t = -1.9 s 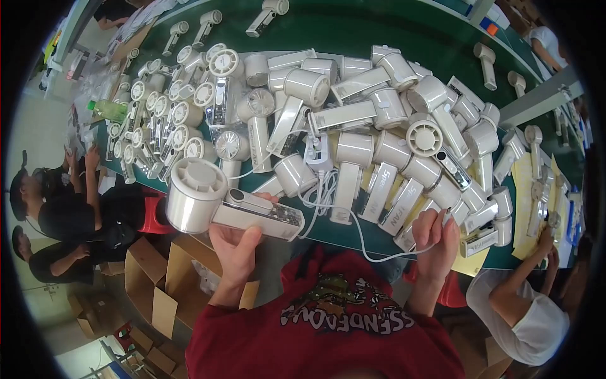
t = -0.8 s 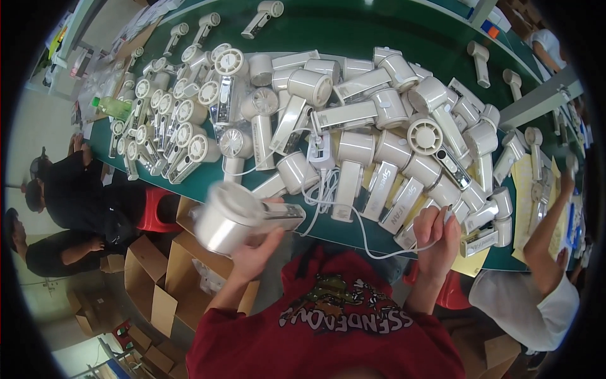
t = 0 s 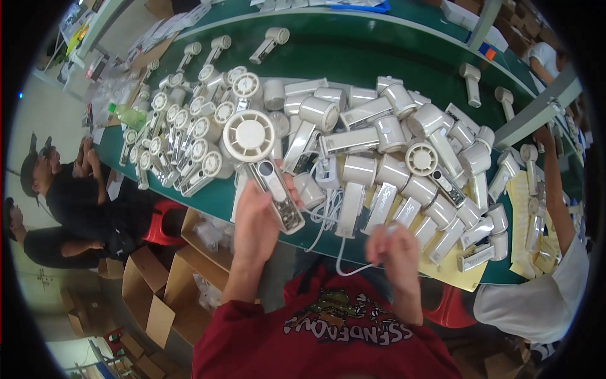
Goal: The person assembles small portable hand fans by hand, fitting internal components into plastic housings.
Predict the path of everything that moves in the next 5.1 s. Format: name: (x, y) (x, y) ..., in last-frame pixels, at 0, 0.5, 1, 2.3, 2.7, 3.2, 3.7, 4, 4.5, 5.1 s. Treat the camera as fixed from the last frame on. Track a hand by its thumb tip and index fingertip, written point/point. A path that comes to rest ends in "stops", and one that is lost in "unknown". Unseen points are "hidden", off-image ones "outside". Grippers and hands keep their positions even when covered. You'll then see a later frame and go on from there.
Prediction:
white handheld fan: (263, 166) (319, 130) (324, 121) (289, 121) (237, 113) (288, 73) (301, 40) stops
white handheld fan: (471, 82) (471, 82) (471, 82) (471, 82) (471, 82) (471, 82) (471, 82) (471, 82) (502, 69) (370, 141)
white charging cable: (342, 273) (326, 268) (321, 264) (325, 263) (335, 267) (341, 268) (350, 279) (372, 262) (408, 259) (359, 270)
left hand: (266, 190)/(279, 162) (313, 138)/(336, 129) (330, 143)/(334, 123) (324, 142)/(313, 113) (234, 126)/(264, 108) (268, 78)/(289, 81) (297, 44)/(291, 49) (412, 54)/(392, 50) (487, 74)/(483, 84) (381, 140)/(385, 134)
right hand: (391, 232)/(381, 249) (346, 216)/(341, 227) (351, 209)/(344, 224) (343, 205)/(348, 214) (369, 223)/(372, 230) (386, 226)/(382, 239) (383, 248)/(391, 255) (404, 236)/(402, 236) (464, 228)/(449, 238) (385, 228)/(386, 234)

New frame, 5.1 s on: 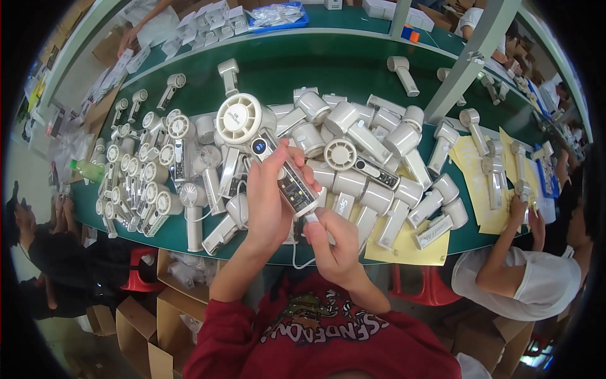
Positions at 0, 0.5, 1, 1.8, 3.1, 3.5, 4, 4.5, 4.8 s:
white handheld fan: (264, 152) (257, 158) (256, 158) (262, 159) (289, 136) (375, 136) (479, 172) (473, 162) (473, 162)
white handheld fan: (402, 74) (402, 74) (402, 74) (402, 74) (402, 74) (402, 74) (402, 74) (402, 74) (363, 69)
white charging cable: (296, 267) (279, 271) (283, 271) (284, 271) (292, 276) (311, 271) (337, 268) (344, 257) (339, 261)
left hand: (279, 148)/(289, 142) (282, 168)/(278, 152) (265, 167)/(270, 148) (281, 179)/(278, 150) (302, 165)/(285, 131) (366, 163)/(364, 131) (467, 180)/(467, 163) (415, 91)/(399, 82) (373, 75)/(356, 75)
right hand: (310, 224)/(315, 230) (300, 218)/(292, 231) (298, 215)/(297, 229) (301, 219)/(299, 233) (323, 243)/(323, 257) (346, 241)/(344, 251) (370, 246)/(365, 255) (381, 238)/(377, 245) (378, 238)/(375, 245)

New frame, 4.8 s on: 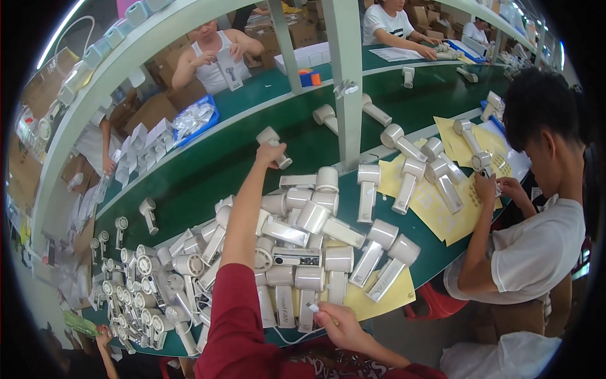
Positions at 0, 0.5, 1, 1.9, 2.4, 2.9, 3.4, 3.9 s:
white handheld fan: (273, 147) (202, 251) (188, 290) (189, 283) (196, 280) (180, 289) (170, 280) (167, 260)
white charging cable: (288, 342) (264, 352) (254, 359) (251, 358) (256, 357) (253, 358) (261, 359) (265, 355)
left hand: (285, 146)/(273, 152) (202, 245)/(224, 239) (189, 284)/(201, 272) (204, 289)/(206, 270) (215, 288)/(214, 270) (192, 286)/(193, 271) (160, 287)/(174, 274) (161, 253)/(175, 249)
right hand: (317, 313)/(320, 318) (270, 312)/(260, 313) (247, 321)/(251, 322) (244, 315)/(253, 322) (252, 314)/(257, 321) (238, 326)/(247, 327) (256, 324)/(263, 326) (269, 313)/(275, 320)

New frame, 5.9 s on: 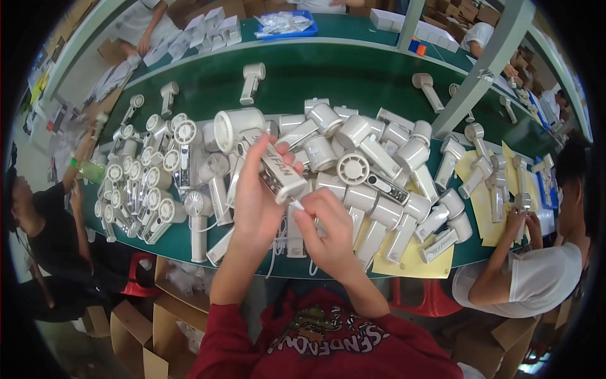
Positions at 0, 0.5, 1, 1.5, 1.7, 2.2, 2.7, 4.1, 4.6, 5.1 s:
white handheld fan: (259, 152) (269, 164) (268, 163) (292, 166) (292, 166) (284, 166) (242, 140) (256, 78) (242, 86) (242, 86)
white handheld fan: (426, 90) (426, 90) (426, 90) (426, 90) (426, 90) (426, 90) (426, 90) (426, 90) (420, 72) (470, 65)
white charging cable: (312, 272) (312, 276) (304, 281) (304, 283) (303, 283) (302, 282) (315, 283) (326, 286) (345, 270) (349, 269)
left hand: (264, 137)/(273, 138) (288, 156)/(295, 153) (297, 164)/(292, 152) (303, 184)/(300, 163) (302, 182)/(305, 164) (297, 186)/(308, 163) (224, 137)/(247, 133) (262, 81)/(254, 82) (404, 93)/(393, 85) (398, 78)/(396, 68)
right hand: (295, 215)/(304, 212) (314, 224)/(322, 227) (310, 229)/(310, 225) (329, 230)/(321, 238) (326, 234)/(321, 244) (316, 235)/(317, 242) (340, 244)/(339, 253) (362, 253)/(368, 263) (378, 241)/(384, 250) (396, 235)/(392, 244)

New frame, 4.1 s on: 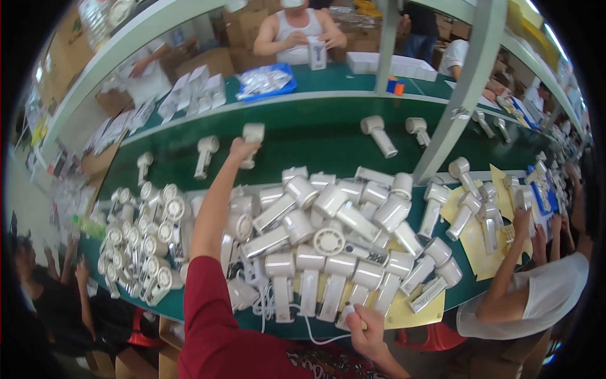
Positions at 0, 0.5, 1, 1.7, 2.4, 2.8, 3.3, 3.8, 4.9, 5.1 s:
white handheld fan: (252, 142) (237, 151) stops
white handheld fan: (378, 135) (391, 138) (398, 138) (234, 259) (220, 254) (230, 255) (242, 253) (237, 251) (217, 250) (233, 255)
white charging cable: (315, 342) (332, 328) (336, 328) (284, 341) (281, 342) (287, 344) (286, 344) (281, 343) (286, 346) (290, 335)
left hand: (257, 145)/(251, 146) (393, 146)/(383, 138) (383, 136)/(381, 124) (257, 235)/(279, 227) (251, 252)/(257, 252) (264, 261)/(262, 241) (273, 261)/(272, 242) (274, 258)/(269, 236) (206, 252)/(233, 238) (224, 256)/(249, 255)
right hand: (348, 313)/(355, 321) (364, 301)/(371, 309) (380, 296)/(378, 303) (282, 296)/(286, 290) (280, 295)/(280, 294) (293, 302)/(295, 304) (297, 300)/(298, 302) (291, 297)/(292, 297) (304, 295)/(304, 297) (307, 283)/(304, 280)

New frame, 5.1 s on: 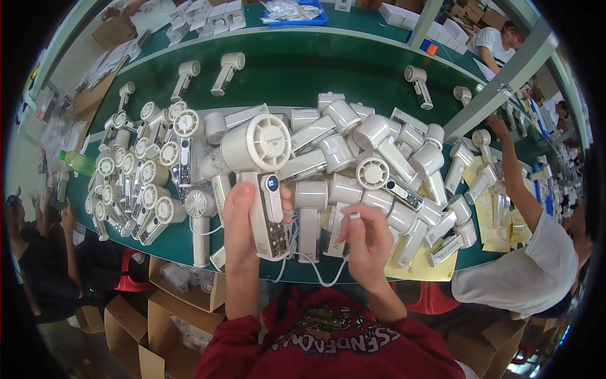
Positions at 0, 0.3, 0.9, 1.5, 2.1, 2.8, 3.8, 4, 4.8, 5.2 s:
white handheld fan: (262, 180) (298, 196) (310, 160) (257, 72) (234, 73) stops
white handheld fan: (418, 85) (418, 85) (418, 85) (418, 85) (404, 80) (429, 143) (322, 168) (324, 164) (332, 165) (337, 168)
white charging cable: (326, 284) (338, 265) (347, 258) (358, 269) (375, 259) (355, 271) (328, 284) (329, 283) (324, 282) (323, 284)
left hand: (246, 182)/(275, 182) (277, 193)/(308, 194) (323, 179)/(313, 148) (268, 70)/(255, 60) (403, 92)/(392, 91) (365, 139)/(373, 140) (341, 189)/(326, 171) (330, 183)/(332, 168) (325, 178)/(326, 154) (341, 183)/(325, 161)
right hand: (350, 219)/(345, 215) (335, 204)/(350, 174) (365, 203)/(386, 170) (385, 229)/(380, 220) (408, 229)/(404, 216) (356, 220)/(361, 213) (336, 241)/(337, 238) (324, 244)/(330, 238) (339, 234)/(349, 207) (352, 226)/(349, 204)

